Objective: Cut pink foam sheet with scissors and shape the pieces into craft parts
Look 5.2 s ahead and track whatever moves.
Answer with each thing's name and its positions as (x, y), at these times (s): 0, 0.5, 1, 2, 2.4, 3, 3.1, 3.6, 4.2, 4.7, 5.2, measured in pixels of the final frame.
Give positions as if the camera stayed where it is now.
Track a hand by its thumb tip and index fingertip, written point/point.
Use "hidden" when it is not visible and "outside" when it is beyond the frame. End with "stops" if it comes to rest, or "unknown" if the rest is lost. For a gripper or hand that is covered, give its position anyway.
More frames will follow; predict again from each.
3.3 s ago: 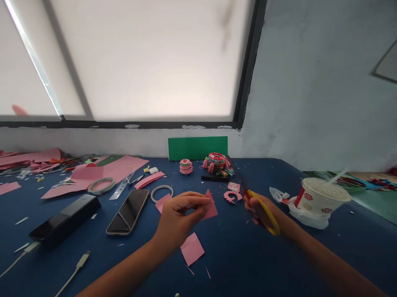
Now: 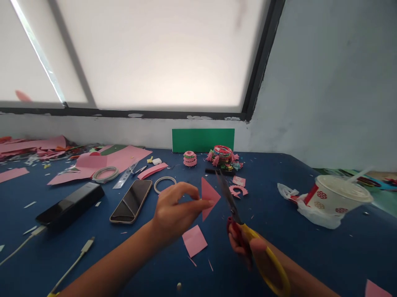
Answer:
scissors with red and yellow handles: (243, 231) (244, 231) (240, 238) stops
small folded pink sheet: (209, 197) (207, 195) (199, 192) (200, 193) (200, 193) (199, 193) (198, 193) (198, 192) (207, 201) stops
left hand: (205, 201)/(213, 205) (204, 199)/(210, 195) (201, 196)/(203, 200) (199, 197)/(205, 199) (198, 197)/(206, 200) (199, 198)/(205, 200) (198, 198)/(205, 199) (199, 196)/(202, 199) (206, 208)/(209, 207) stops
right hand: (264, 239)/(231, 241) (260, 243)/(229, 243) (249, 261)/(231, 253) (236, 251)/(233, 256) (232, 249)/(235, 257) (227, 249)/(235, 257) (227, 247)/(234, 257) (230, 244)/(238, 257) (235, 259)/(238, 260) (248, 262)/(238, 257) (228, 250)/(235, 256)

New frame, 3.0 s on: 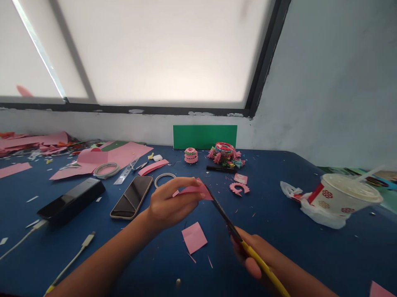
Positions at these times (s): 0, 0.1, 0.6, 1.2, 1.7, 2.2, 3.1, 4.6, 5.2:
scissors with red and yellow handles: (240, 240) (240, 240) (240, 239) (241, 242) (241, 241) (240, 239) (238, 214) (236, 208) (236, 208)
small folded pink sheet: (199, 190) (199, 190) (198, 189) (208, 198) (209, 200) (209, 199) (217, 196) (224, 210) (224, 207)
left hand: (199, 195)/(205, 197) (198, 196)/(205, 197) (199, 193)/(203, 197) (206, 205)/(209, 205) (207, 207)/(212, 206) (207, 206)/(211, 205) (214, 205)/(220, 197) (203, 197)/(205, 200) (216, 205)/(220, 207)
right hand: (227, 247)/(235, 255) (227, 245)/(234, 255) (230, 242)/(238, 255) (236, 258)/(238, 258) (249, 262)/(238, 255) (228, 248)/(235, 254) (236, 218)/(238, 211) (234, 211)/(231, 217) (232, 207)/(231, 210)

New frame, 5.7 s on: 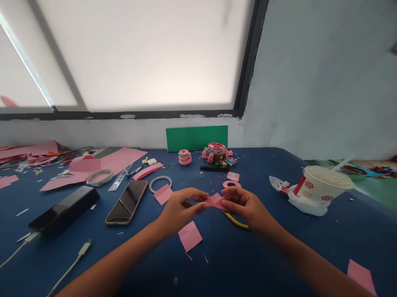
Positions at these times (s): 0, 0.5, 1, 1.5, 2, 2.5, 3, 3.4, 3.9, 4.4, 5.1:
small folded pink sheet: (215, 201) (212, 232) (213, 228) (213, 229) (214, 228) (213, 228) (214, 228) (215, 228) (214, 223) (208, 219) (214, 214)
left hand: (209, 204)/(211, 201) (208, 228)/(211, 227) (213, 231)/(209, 236) (207, 229)/(205, 230) (210, 242)/(216, 238) (210, 247)/(216, 243) (211, 248)/(218, 242) (206, 250)/(206, 251) (209, 230)/(211, 233) (205, 219)/(206, 221) (212, 211)/(212, 219)
right hand: (220, 203)/(220, 194) (223, 228)/(215, 233) (215, 228)/(219, 231) (216, 225)/(219, 228) (216, 225)/(215, 227) (229, 236)/(215, 232) (229, 237)/(215, 232) (229, 236)/(219, 236) (221, 228)/(215, 228) (208, 215)/(211, 220) (218, 205)/(222, 211)

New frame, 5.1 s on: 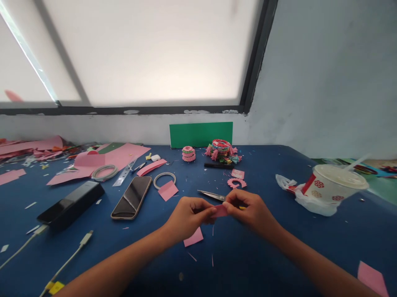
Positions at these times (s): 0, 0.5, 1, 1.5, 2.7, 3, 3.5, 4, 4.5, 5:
small folded pink sheet: (220, 211) (216, 203) (217, 215) (212, 223) (212, 225) (212, 226) (212, 228) (213, 226) stops
left hand: (218, 209)/(217, 216) (216, 207)/(215, 201) (224, 223)/(221, 210) (217, 220)/(217, 213) (206, 219)/(210, 215) (205, 220)/(211, 220) (207, 223)/(211, 225) (210, 224)/(214, 228) (209, 231)/(216, 229) (209, 235)/(215, 231)
right hand: (224, 203)/(228, 208) (220, 208)/(218, 213) (218, 211)/(220, 221) (214, 216)/(213, 208) (218, 217)/(220, 223) (218, 220)/(218, 226) (217, 222)/(214, 227) stops

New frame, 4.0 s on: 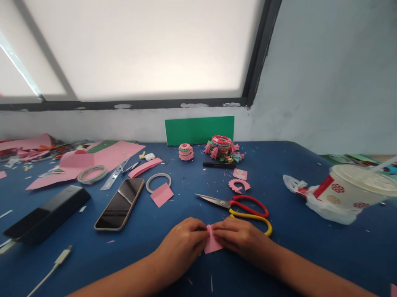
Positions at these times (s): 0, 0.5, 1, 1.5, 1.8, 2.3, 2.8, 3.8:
left hand: (208, 237)/(213, 240) (208, 247)/(216, 243) (208, 252)/(215, 245) (219, 269)/(216, 244) (218, 268)/(216, 246) outside/(219, 238) (217, 278)/(212, 247) (208, 244)/(209, 248)
right hand: (217, 239)/(210, 238) (218, 240)/(211, 240) (218, 240)/(212, 241) (218, 239)/(212, 240) (217, 238)/(212, 241) (222, 244)/(220, 250) (221, 256)/(222, 251) (217, 236)/(219, 241)

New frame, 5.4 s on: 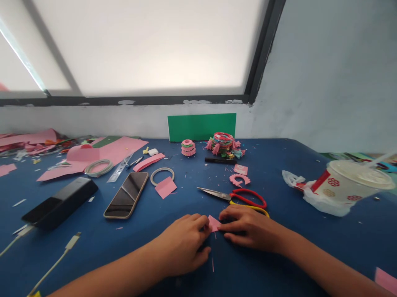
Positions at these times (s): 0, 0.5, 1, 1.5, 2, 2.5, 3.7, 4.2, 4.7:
small folded pink sheet: (214, 224) (214, 224) (212, 223) (211, 223) (211, 223) (213, 225) (212, 216) (211, 213) (214, 230)
left hand: (209, 253)/(210, 240) (210, 230)/(206, 235) (211, 227)/(207, 231) (211, 227)/(211, 225) (201, 229)/(212, 228) (209, 235)/(209, 231) (212, 219)/(212, 217) (211, 215)/(214, 216) (206, 233)/(210, 235)
right hand: (227, 236)/(220, 236) (219, 229)/(218, 232) (217, 224)/(219, 226) (213, 224)/(219, 223) (222, 226)/(216, 228) (218, 231)/(217, 228) (213, 217)/(215, 218) (215, 215)/(215, 216) (221, 228)/(218, 231)

